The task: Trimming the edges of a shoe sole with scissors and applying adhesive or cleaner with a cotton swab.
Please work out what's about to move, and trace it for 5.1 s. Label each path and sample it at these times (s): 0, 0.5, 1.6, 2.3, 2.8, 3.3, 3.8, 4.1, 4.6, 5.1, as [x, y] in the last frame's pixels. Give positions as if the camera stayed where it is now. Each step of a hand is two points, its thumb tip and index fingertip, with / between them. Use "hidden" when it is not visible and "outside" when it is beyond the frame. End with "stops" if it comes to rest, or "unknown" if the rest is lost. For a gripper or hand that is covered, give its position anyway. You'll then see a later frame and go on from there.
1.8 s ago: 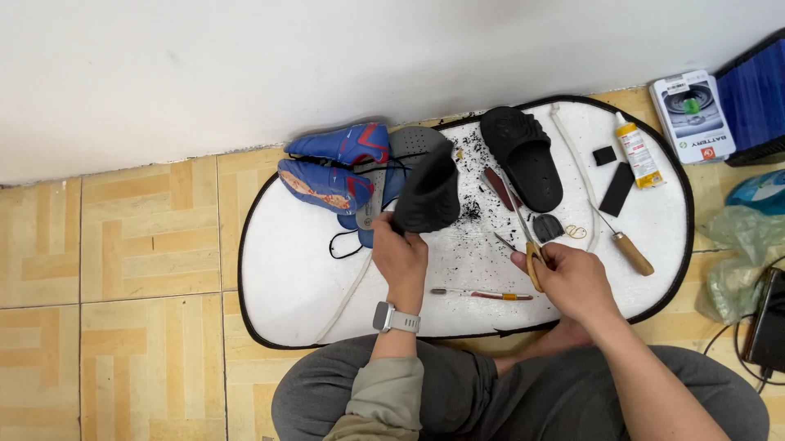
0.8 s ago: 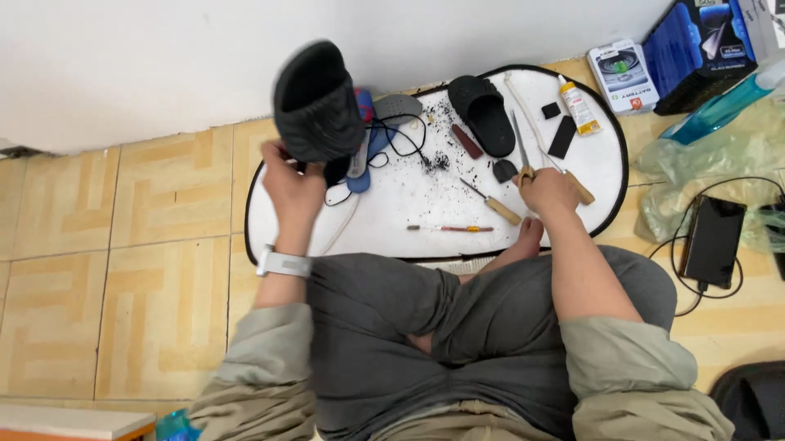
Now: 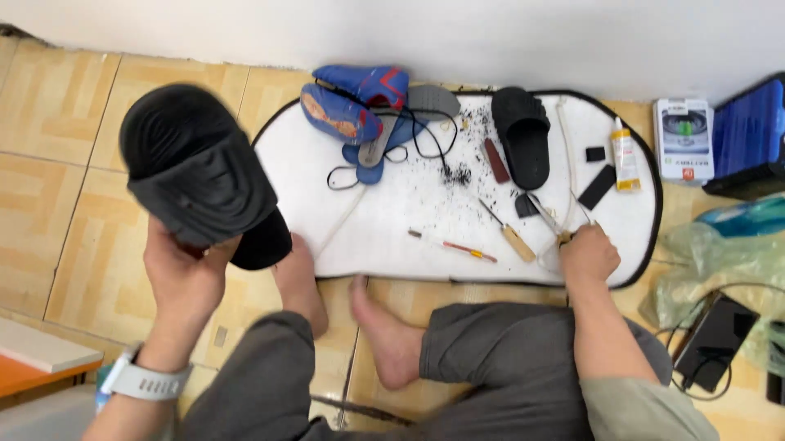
black slide sandal: [206, 178] [266, 185] [292, 211] [392, 145] [425, 152] [436, 154] [452, 175] [459, 185] [459, 186] [443, 176]
scissors with tan handles: [558, 230] [566, 213] stops
white and orange toothbrush: [451, 245] [454, 253] [457, 201] [482, 178] [469, 203] [476, 195] [485, 200] [488, 200] [481, 204] [498, 189]
left hand: [234, 236]/[198, 204] [288, 219]/[276, 203] [292, 234]/[296, 232] [378, 155]/[391, 157] [406, 157]/[420, 164] [415, 153]/[426, 163] [429, 162]/[432, 178] [439, 170]/[441, 187] [440, 169]/[437, 186] [422, 160]/[422, 179]
right hand: [581, 242]/[584, 241] [460, 241]/[456, 239] [466, 191]/[468, 198] [499, 169]/[495, 177] [486, 166]/[482, 174] [495, 166]/[490, 173] [506, 157]/[498, 167] [509, 155]/[503, 168] [499, 158]/[496, 173] [518, 151]/[516, 164]

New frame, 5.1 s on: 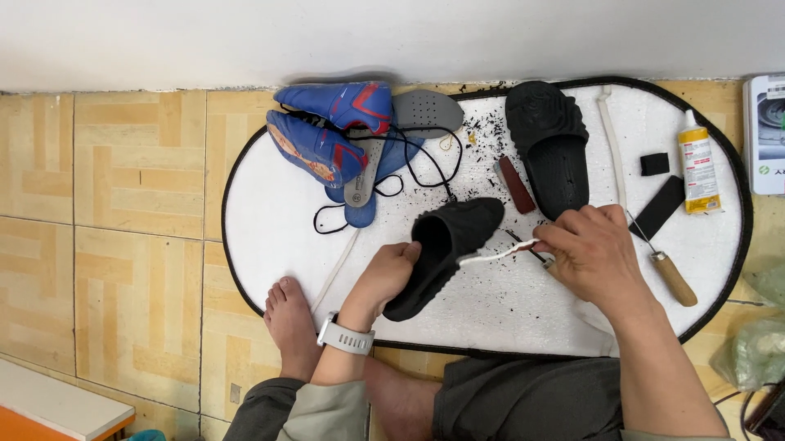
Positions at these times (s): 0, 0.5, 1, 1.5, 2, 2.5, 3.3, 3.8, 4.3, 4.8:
black slide sandal: [443, 254] [434, 242] [432, 243] [350, 216] [320, 235] [337, 249] [226, 307] [362, 240] [405, 246] [376, 240]
white and orange toothbrush: [518, 247] [486, 266] [504, 241] [455, 296] [448, 299] [463, 254] [493, 265] [473, 279] [496, 236] [454, 290]
left hand: [414, 241]/[418, 252] [403, 242]/[416, 251] [403, 242]/[418, 251] [297, 279]/[292, 271] [312, 255]/[329, 248] [299, 279]/[310, 273] [168, 330]/[197, 326] [351, 279]/[351, 250] [392, 265]/[416, 259] [356, 254]/[388, 259]
right hand: [540, 230]/[539, 243] [499, 257]/[494, 259] [518, 231]/[515, 236] [468, 292]/[465, 294] [466, 300]/[455, 297] [482, 265]/[478, 264] [500, 274]/[493, 270] [493, 294]/[492, 295] [512, 255]/[514, 259] [468, 311]/[462, 294]

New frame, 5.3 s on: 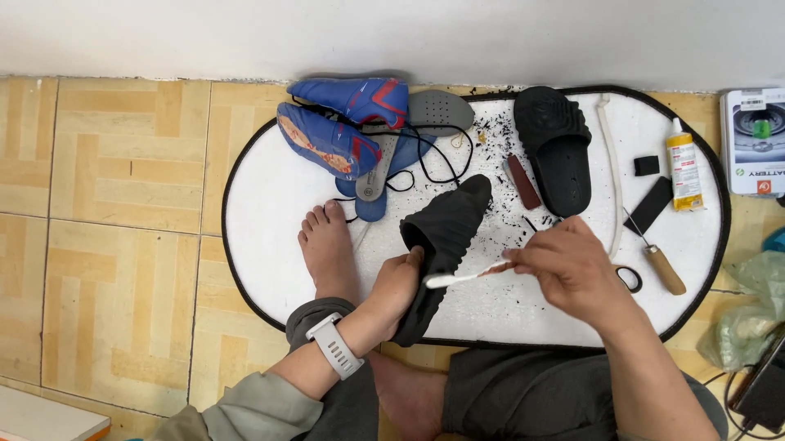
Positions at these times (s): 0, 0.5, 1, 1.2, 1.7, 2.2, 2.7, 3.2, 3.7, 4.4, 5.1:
black slide sandal: [442, 251] [453, 278] [455, 280] [452, 276] [418, 240] [413, 206] [390, 203] [428, 233] [452, 277] [448, 276] [409, 213]
white and orange toothbrush: [489, 269] [500, 276] [477, 295] [504, 276] [553, 251] [511, 296] [511, 296] [530, 260] [478, 297] [485, 291] [512, 287]
left hand: [419, 247]/[428, 264] [427, 262]/[426, 277] [430, 262]/[422, 275] [424, 257]/[421, 274] [396, 238]/[403, 250] [397, 220]/[419, 226] [377, 223]/[396, 230] [408, 232]/[419, 250] [430, 262]/[416, 271] [427, 259]/[416, 269] [387, 226]/[399, 230]
right hand: [513, 258]/[512, 265] [525, 252]/[520, 264] [499, 266]/[496, 282] [530, 249]/[525, 265] [575, 261]/[575, 254] [562, 286]/[580, 268] [544, 287]/[564, 266] [545, 268]/[537, 257] [501, 278]/[497, 284] [519, 270]/[508, 288] [513, 311]/[512, 288]

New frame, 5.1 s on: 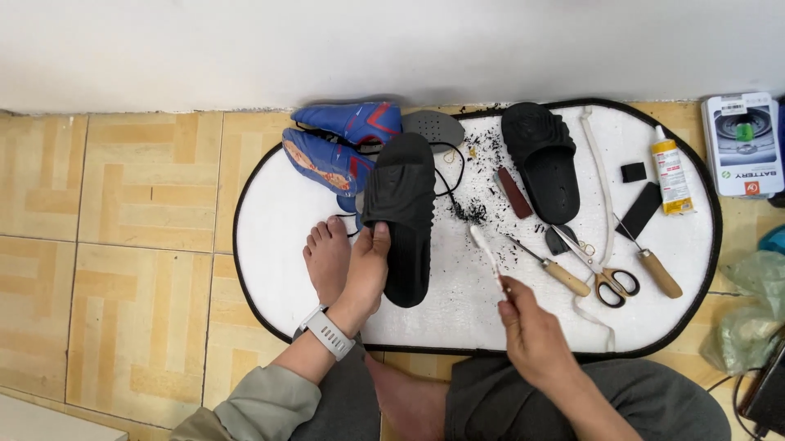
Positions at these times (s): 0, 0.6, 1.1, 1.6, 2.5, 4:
black slide sandal: [402, 214] [375, 257] [378, 264] [445, 310] [431, 295] [425, 299]
white and orange toothbrush: [500, 279] [485, 273] [496, 258] [515, 254] [511, 265] [497, 278]
left hand: [382, 226]/[394, 230] [387, 247]/[358, 232] [404, 255]/[383, 241] [454, 285]/[444, 275] [469, 296]/[423, 266] [454, 322]/[420, 270]
right hand: [503, 303]/[501, 282] [499, 281]/[491, 275] [515, 263]/[503, 258] [520, 286]/[469, 263] [525, 277]/[518, 274] [525, 263]/[504, 272]

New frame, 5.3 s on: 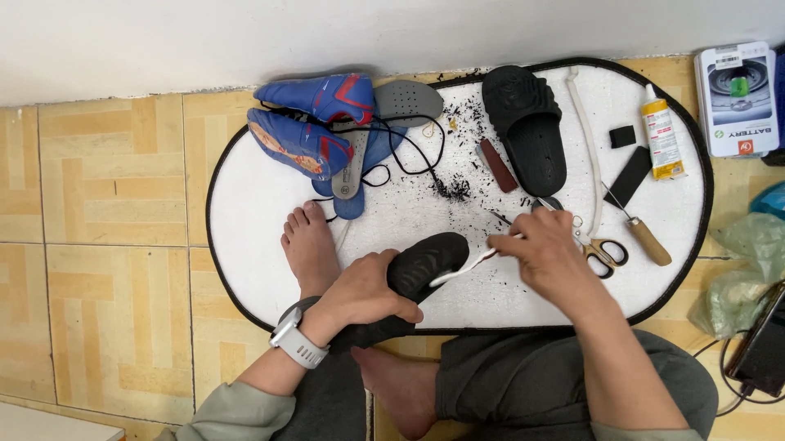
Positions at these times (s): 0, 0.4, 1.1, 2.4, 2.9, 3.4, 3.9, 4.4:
black slide sandal: [405, 290] [402, 288] [380, 276] [409, 305] [397, 220] [323, 194] [317, 196] [304, 200]
white and orange toothbrush: [485, 256] [472, 260] [499, 231] hidden [430, 285] stops
wooden-handled tool with thick dark blade: [503, 219] [503, 219] hidden [488, 262] [471, 299] [446, 275] [433, 303] [421, 314]
left hand: [429, 321]/[397, 255] [425, 319]/[395, 254] [403, 287]/[378, 243] [437, 313]/[416, 276] [394, 242]/[390, 216] [323, 200]/[356, 197] [355, 236]/[304, 215] [295, 209]/[325, 209]
right hand: [511, 238]/[493, 253] [495, 244]/[482, 256] [520, 234]/[512, 232] [459, 284]/[451, 237] [438, 284]/[456, 277] [439, 286]/[434, 259] [437, 320]/[445, 293] [426, 331]/[426, 306]

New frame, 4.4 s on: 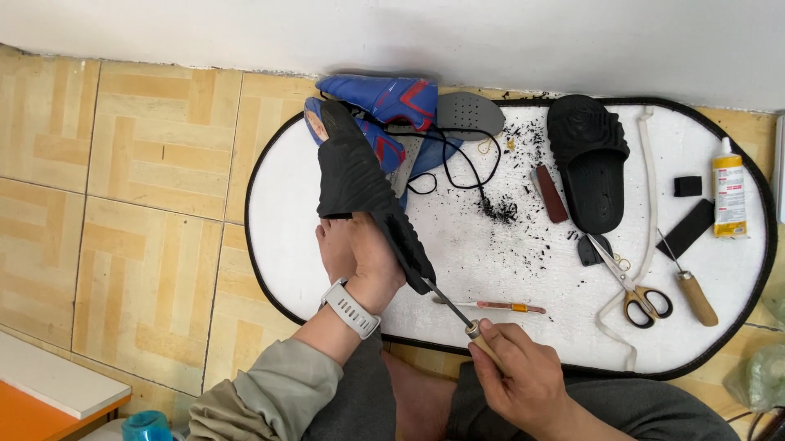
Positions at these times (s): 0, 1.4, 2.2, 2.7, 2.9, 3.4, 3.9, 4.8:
black slide sandal: [367, 195] [367, 204] [401, 214] [447, 188] [445, 247] [412, 243] [422, 236] [428, 230]
wooden-handled tool with thick dark blade: [473, 331] [469, 342] [471, 324] [567, 284] [577, 310] [569, 305] [553, 306] [549, 302]
left hand: [356, 203]/[385, 207] [363, 215]/[401, 227] [386, 220]/[412, 220] [463, 185]/[483, 174] [467, 238]/[472, 227] [436, 228]/[434, 221] [441, 228]/[446, 219] [444, 231]/[451, 216]
right hand: [475, 349]/[481, 324] [472, 359]/[478, 340] [473, 339]/[482, 320] [570, 307]/[572, 278] [590, 337]/[580, 318] [586, 334]/[585, 324] [564, 332]/[564, 328] [557, 319]/[560, 319]

